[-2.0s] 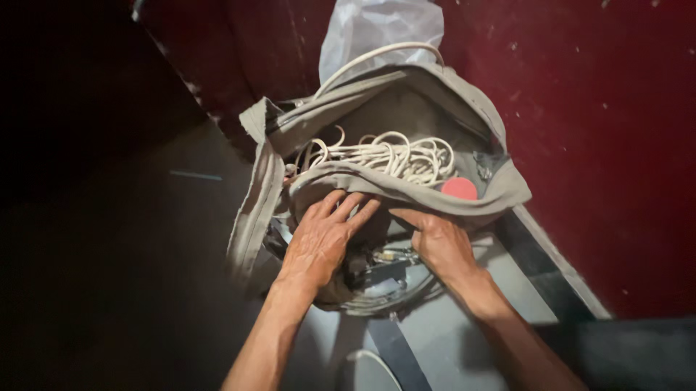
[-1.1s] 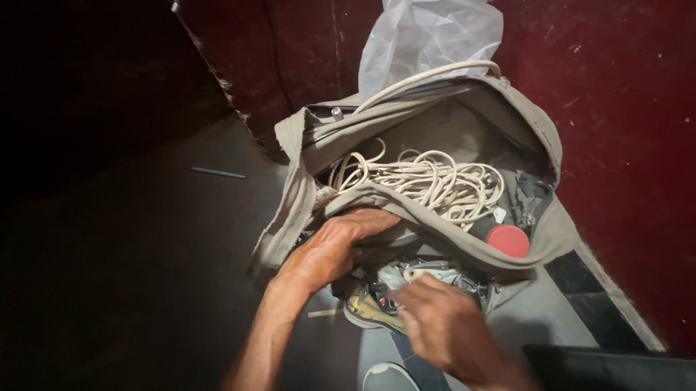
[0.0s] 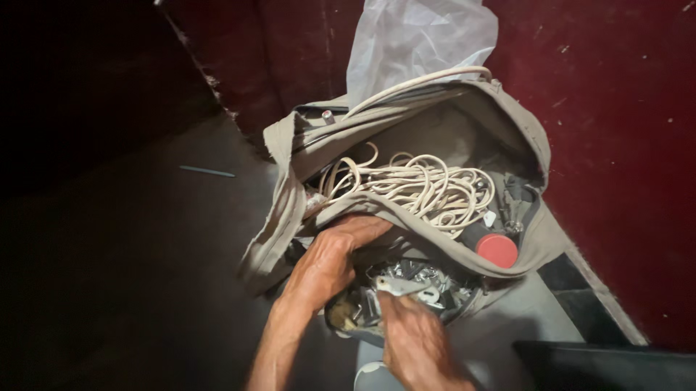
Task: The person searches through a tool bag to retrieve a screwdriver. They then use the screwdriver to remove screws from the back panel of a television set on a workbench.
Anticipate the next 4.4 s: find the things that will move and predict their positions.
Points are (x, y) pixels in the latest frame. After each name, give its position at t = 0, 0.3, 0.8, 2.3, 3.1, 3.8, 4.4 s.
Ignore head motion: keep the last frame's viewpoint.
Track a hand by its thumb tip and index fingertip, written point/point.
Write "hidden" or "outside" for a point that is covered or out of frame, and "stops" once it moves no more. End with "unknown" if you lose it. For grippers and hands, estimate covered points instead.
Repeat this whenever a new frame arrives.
white plastic device: (400, 287) (414, 313) (414, 313) (414, 313) (392, 333) (415, 325) (373, 374)
pile of metal screws and clips: (419, 276) (419, 276) (419, 276) (425, 303) stops
left hand: (360, 258)/(386, 224) (380, 266)/(409, 241) (395, 235)/(424, 215) (396, 246)/(424, 224) (392, 241)/(414, 217) (395, 238)/(416, 219) (397, 241)/(419, 222)
right hand: (392, 324)/(387, 293) (398, 354)/(382, 312) (380, 311)/(391, 298) (429, 310)/(431, 280) (423, 358)/(399, 333) (424, 319)/(405, 285) (381, 373)/(370, 333)

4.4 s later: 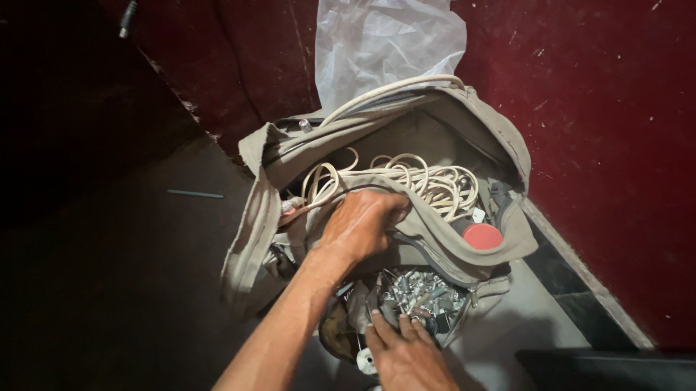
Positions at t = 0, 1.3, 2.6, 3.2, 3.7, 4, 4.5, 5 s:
white plastic device: (369, 359) (373, 349) (392, 349) (372, 360) (367, 334) stops
pile of metal screws and clips: (422, 295) (422, 295) (417, 289) (418, 291) (422, 289) (422, 291) (422, 289) (431, 284)
right hand: (384, 365)/(371, 327) (398, 358)/(379, 312) (413, 327)/(411, 307) (402, 344)/(384, 297) (416, 334)/(407, 300) (410, 357)/(402, 314) (419, 335)/(412, 308) (411, 314)/(412, 275)

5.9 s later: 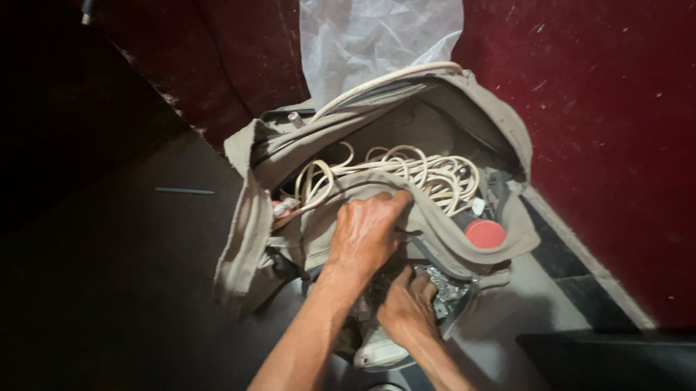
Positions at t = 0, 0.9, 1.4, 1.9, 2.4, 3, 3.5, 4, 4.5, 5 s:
white plastic device: (382, 351) (382, 351) (382, 351) (382, 351) (382, 351) (382, 351) (382, 351) (382, 351) (382, 351) (411, 337)
pile of metal screws and clips: (437, 291) (424, 293) (433, 292) (429, 289) (409, 296) (410, 295) (419, 295) (417, 298) (423, 295) (411, 282)
left hand: (393, 232)/(403, 198) (399, 237)/(405, 205) (398, 236)/(405, 207) (398, 241)/(400, 208) (401, 236)/(405, 208) (405, 239)/(402, 208) (405, 242)/(402, 211) (404, 245)/(402, 215) (404, 254)/(398, 234) (417, 331)/(410, 303)
right hand: (392, 308)/(415, 265) (382, 334)/(383, 287) (397, 314)/(405, 280) (410, 297)/(410, 278) (436, 254)/(438, 252) (432, 293)/(435, 294) (457, 295)/(449, 281) (430, 322)/(405, 290) (430, 356)/(403, 311) (454, 359)/(427, 338)

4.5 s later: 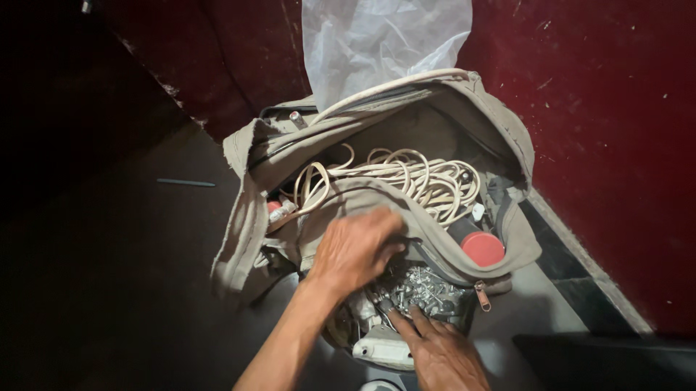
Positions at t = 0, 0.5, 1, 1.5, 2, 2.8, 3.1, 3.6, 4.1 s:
grey canvas tool bag: (377, 213) (373, 208) (371, 210) (363, 213) (367, 215) stops
white plastic device: (384, 350) (401, 334) (403, 332) (386, 327) stops
pile of metal screws and clips: (415, 291) (404, 278) (391, 276) (403, 272) (413, 284) (390, 276) (397, 274) (409, 276) (406, 274)
left hand: (397, 250)/(391, 229) (408, 327)/(402, 298) (396, 346)/(400, 305) (375, 297)/(400, 275) (372, 276)/(404, 254) (383, 310)/(392, 309) (382, 321)/(399, 306) (387, 313)/(400, 294) (396, 324)/(398, 304)
right hand: (421, 351)/(396, 306) (445, 355)/(418, 333) (427, 277)/(418, 262) (409, 304)/(401, 279) (418, 345)/(400, 298) (418, 281)/(404, 250) (427, 312)/(408, 291) (449, 332)/(410, 300) (447, 333)/(420, 316)

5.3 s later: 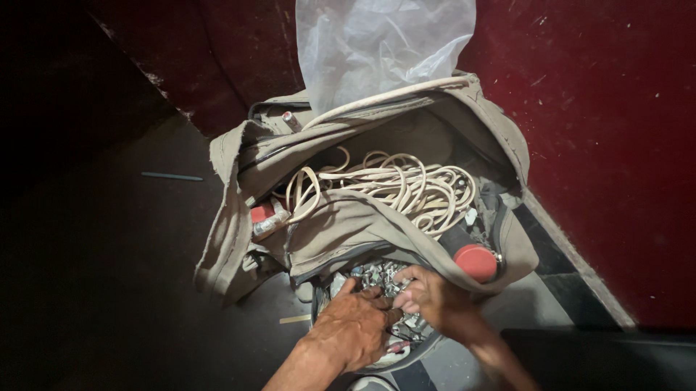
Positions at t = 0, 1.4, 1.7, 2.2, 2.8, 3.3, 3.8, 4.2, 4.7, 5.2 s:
left hand: (400, 349)/(398, 316) (387, 339)/(402, 325) (385, 339)/(400, 326) (384, 340)/(401, 327) (383, 341)/(401, 334) (393, 346)/(401, 335) (388, 340)/(399, 333) (386, 346)/(400, 335) (384, 342)/(399, 332) (391, 345)/(399, 336)
right hand: (408, 290)/(398, 283) (428, 295)/(397, 260) (414, 289)/(392, 260) (406, 298)/(388, 269) (411, 284)/(405, 284) (402, 289)/(398, 287) (408, 283)/(400, 278) (418, 282)/(409, 269) (417, 280)/(403, 283) (411, 287)/(403, 284)

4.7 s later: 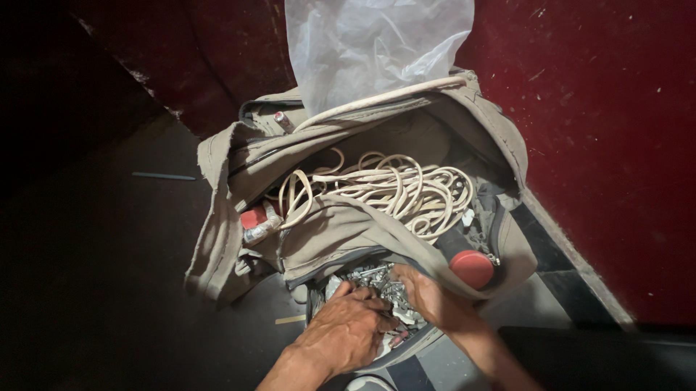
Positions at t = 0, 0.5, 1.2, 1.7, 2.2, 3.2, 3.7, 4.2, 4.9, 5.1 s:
left hand: (377, 341)/(392, 330) (384, 344)/(392, 334) (379, 342)/(396, 336) (381, 339)/(399, 335) (382, 335)/(398, 332) (384, 337)/(399, 330) (383, 336)/(398, 333) (380, 336)/(393, 326) (386, 318)/(383, 304) (384, 318)/(381, 305)
right hand: (411, 278)/(396, 280) (404, 284)/(396, 281) (409, 289)/(397, 280) (408, 281)/(399, 278) (411, 288)/(394, 271) (406, 274)/(407, 260) (415, 286)/(403, 265) (406, 292)/(398, 282) (393, 305)/(387, 293) (396, 301)/(388, 291)

